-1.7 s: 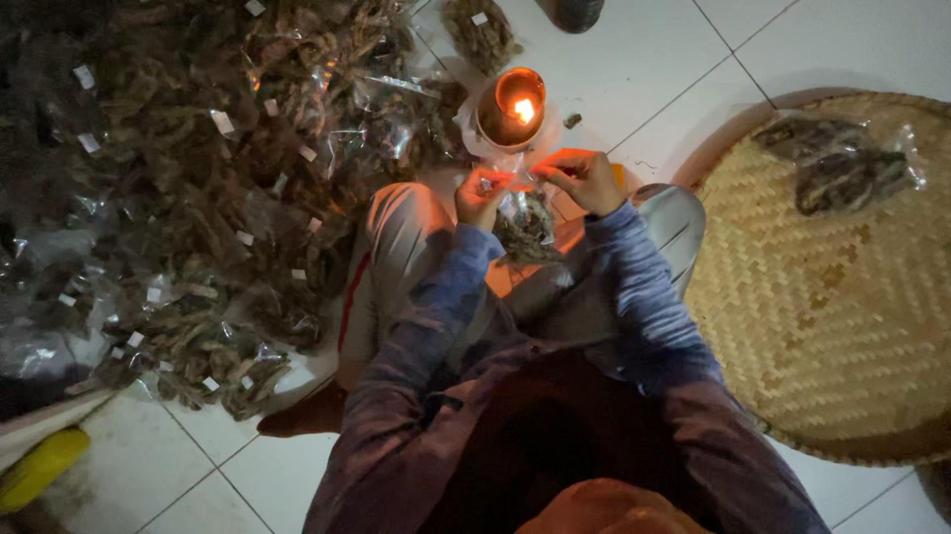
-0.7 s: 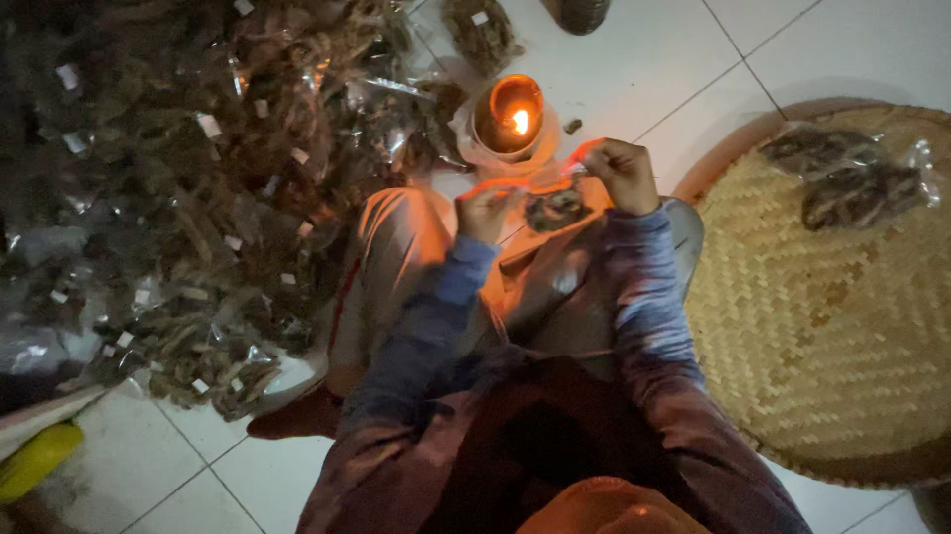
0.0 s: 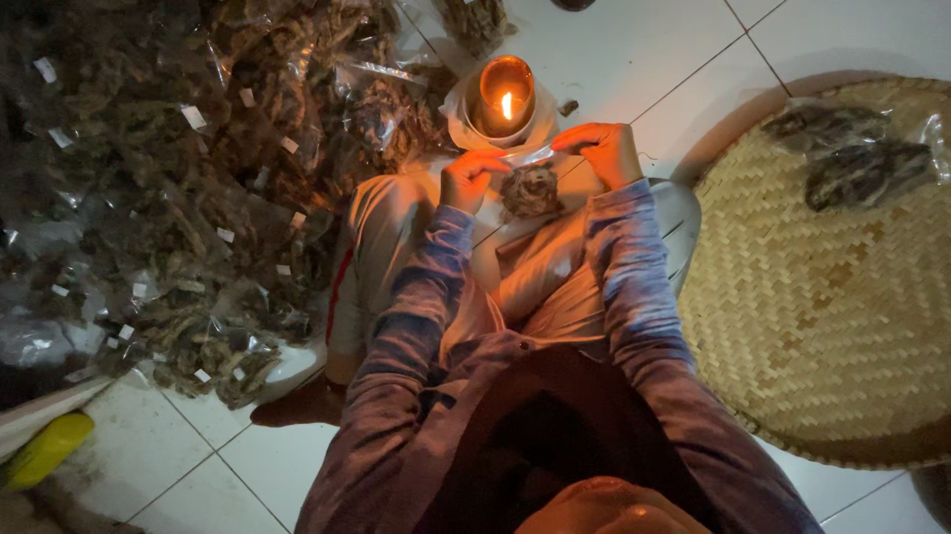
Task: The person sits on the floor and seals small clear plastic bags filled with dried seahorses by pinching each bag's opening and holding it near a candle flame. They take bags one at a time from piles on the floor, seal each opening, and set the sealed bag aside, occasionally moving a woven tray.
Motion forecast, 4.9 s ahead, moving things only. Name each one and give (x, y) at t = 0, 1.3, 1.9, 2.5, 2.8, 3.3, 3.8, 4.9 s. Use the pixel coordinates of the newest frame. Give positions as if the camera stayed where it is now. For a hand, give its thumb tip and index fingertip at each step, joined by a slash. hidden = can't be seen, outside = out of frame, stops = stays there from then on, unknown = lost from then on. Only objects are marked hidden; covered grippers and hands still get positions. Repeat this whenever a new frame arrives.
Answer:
clear plastic bag of dried seahorses: (529, 187) (515, 194) (506, 195) (507, 193) (506, 195) (509, 194) (510, 188) (503, 186)
left hand: (486, 175)/(502, 166) (503, 157)/(501, 145) (496, 144)/(493, 136) (496, 143)/(495, 136) (496, 145)/(496, 139) (495, 145)/(495, 140) (491, 148)/(491, 142) (483, 157)/(484, 155)
right hand: (584, 153)/(561, 142) (521, 146)/(520, 146) (523, 143)/(521, 140) (523, 138)/(521, 137) (522, 139)/(522, 137) (522, 137)/(529, 137) (526, 139)/(528, 137) (520, 138)/(521, 138)

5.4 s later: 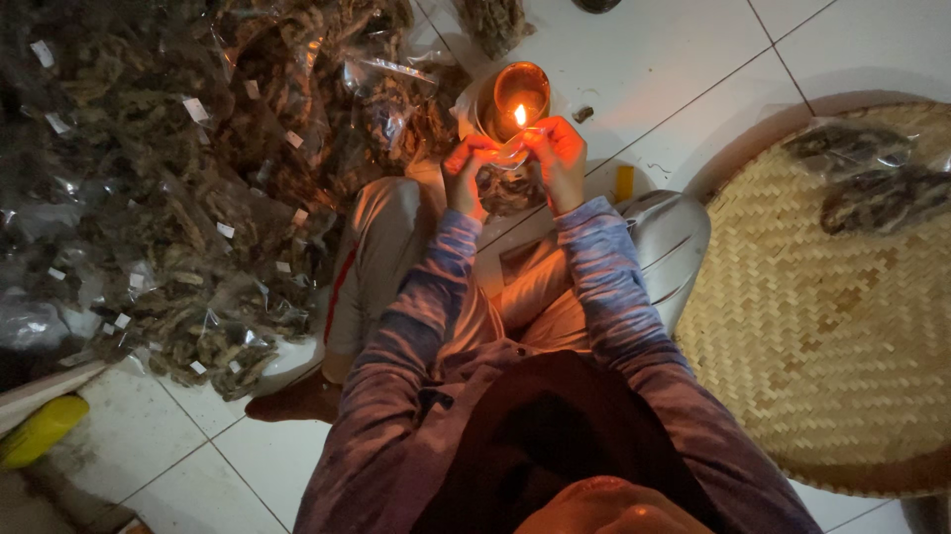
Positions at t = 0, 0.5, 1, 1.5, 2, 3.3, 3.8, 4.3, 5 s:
clear plastic bag of dried seahorses: (508, 181) (506, 181) (505, 184) (504, 185) (505, 186) (533, 168) (536, 167) (539, 165) (546, 164)
left hand: (487, 153)/(490, 151) (483, 155)/(488, 155) (476, 157)/(482, 159) (470, 160)/(475, 160) (483, 157)/(488, 156) (513, 144)/(510, 138) (515, 135)/(511, 133) stops
right hand: (531, 132)/(530, 136) (530, 134)/(531, 135) (527, 134)/(528, 137) (524, 135)/(524, 140) (535, 152)/(553, 127) (555, 125)/(554, 130) (563, 120)/(559, 127) (569, 123)/(567, 129) (581, 121)/(576, 127)

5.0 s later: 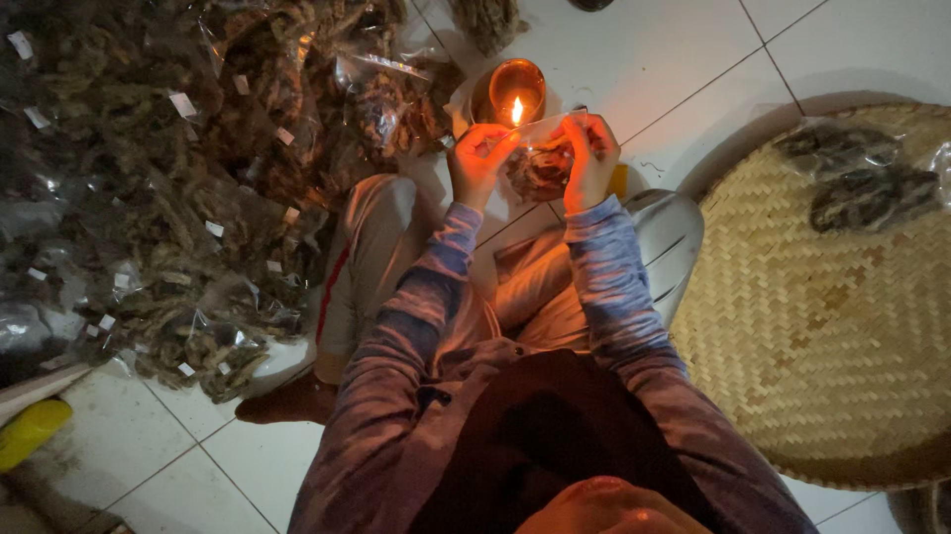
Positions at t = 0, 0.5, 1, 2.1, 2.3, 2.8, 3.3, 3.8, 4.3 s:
clear plastic bag of dried seahorses: (538, 163) (542, 162) (544, 163) (549, 171) (552, 172) (552, 173) (556, 171) (538, 176) (472, 163)
left hand: (511, 139)/(505, 136) (513, 140)/(508, 136) (513, 142)/(507, 138) (516, 149)/(512, 145) (519, 151)/(513, 148) (516, 152)/(512, 148) (518, 149)/(516, 148) (525, 167)/(521, 160) (422, 146)/(410, 135)
right hand: (573, 121)/(568, 127) (579, 124)/(577, 130) (583, 126)/(580, 128) (594, 134)/(591, 139) (597, 137)/(598, 141) (597, 139)/(597, 145) (601, 140)/(598, 148) (580, 143)/(596, 129) (699, 140)/(714, 139)

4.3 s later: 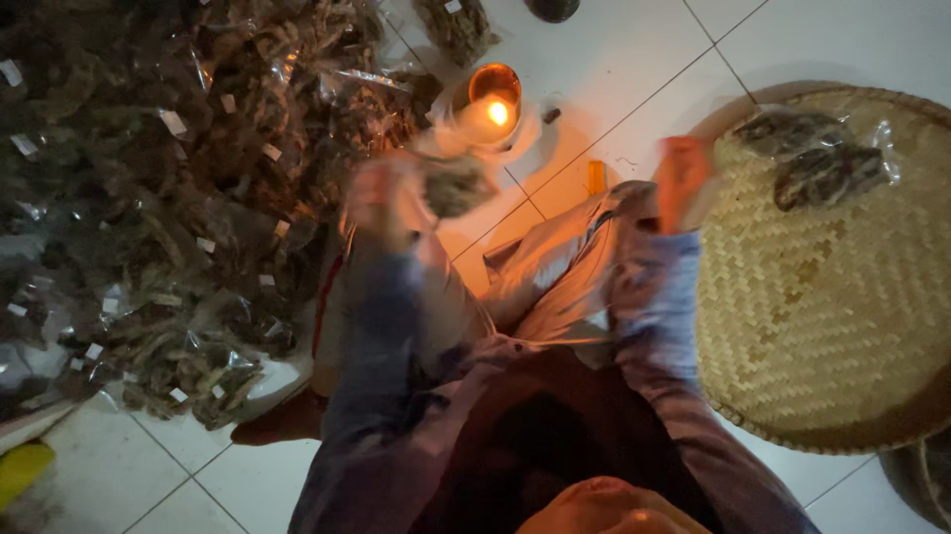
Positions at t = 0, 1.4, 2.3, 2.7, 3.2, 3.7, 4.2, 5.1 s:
clear plastic bag of dried seahorses: (786, 132) (786, 132) (644, 167) (546, 177) (535, 190) (553, 190) (580, 195) (548, 209)
round woven bamboo tray: (820, 267) (830, 130) stops
left hand: (401, 168)/(389, 158) (543, 173)/(543, 161) (574, 214)/(563, 145) (562, 203)/(538, 153) (552, 192)/(523, 150) (568, 217)/(548, 162) (578, 230)/(565, 165) (557, 194)/(558, 160)
right hand: (664, 146)/(678, 145) (666, 220)/(667, 204) (703, 141)/(701, 140) (594, 141)/(581, 114) (578, 148)/(588, 111) (604, 181)/(600, 175) (671, 190)/(672, 177) (626, 143)/(602, 138)

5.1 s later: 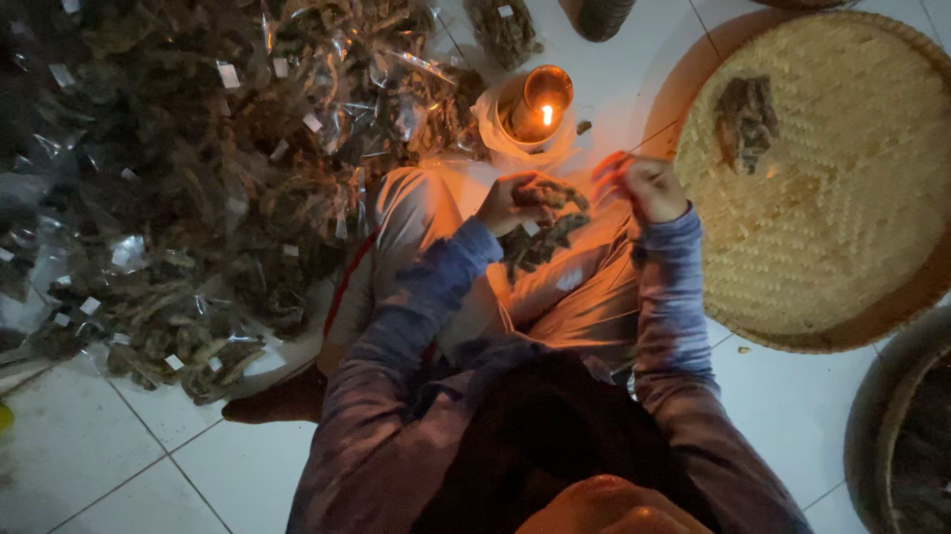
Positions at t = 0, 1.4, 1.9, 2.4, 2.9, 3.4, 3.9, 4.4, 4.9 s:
clear plastic bag of dried seahorses: (544, 227) (529, 237) (533, 239) (529, 239) (531, 248) (531, 245) (523, 243) (541, 248) (535, 247)
left hand: (552, 214)/(555, 183) (516, 187)/(518, 187) (506, 192)/(519, 183) (508, 195)/(507, 170) (522, 202)/(522, 194) (512, 193)/(523, 191) (494, 188)/(508, 187) (507, 202)/(523, 197) (521, 196)/(505, 185)
right hand: (624, 173)/(601, 165) (566, 176)/(561, 178) (583, 190)/(579, 183) (576, 190)/(565, 190) (573, 200)/(561, 197) (575, 179)/(558, 190) (565, 176)/(555, 180) (590, 190)/(581, 186) (581, 194)/(571, 194)

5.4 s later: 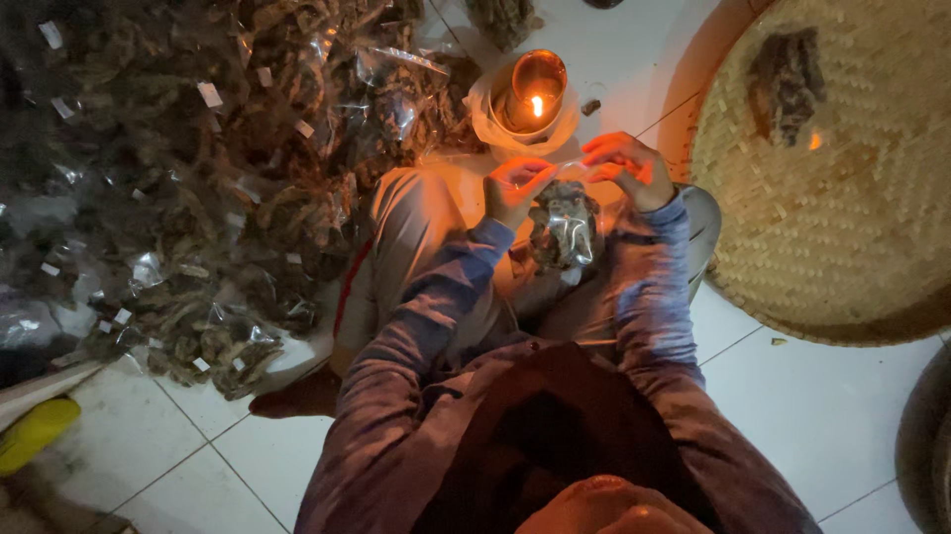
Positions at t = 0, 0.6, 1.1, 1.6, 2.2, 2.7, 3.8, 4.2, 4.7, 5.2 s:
clear plastic bag of dried seahorses: (563, 224) (541, 187) (532, 174) (530, 178) (531, 178) (529, 177) (522, 173) (517, 174) (512, 174) (509, 177)
left hand: (551, 172)/(548, 167) (535, 134)/(534, 130) (528, 124)/(525, 121) (523, 131)/(521, 128) (515, 135)/(515, 128) (511, 140)/(510, 133) (500, 136)/(497, 127) (490, 139)/(490, 134) (483, 141)/(486, 137) (477, 143)/(481, 141)
right hand: (605, 166)/(594, 158) (555, 131)/(551, 134) (547, 122)/(549, 124) (543, 125)/(545, 126) (548, 129)/(550, 131) (544, 128)/(546, 129) (541, 119)/(541, 122) (540, 121)/(539, 124) stops

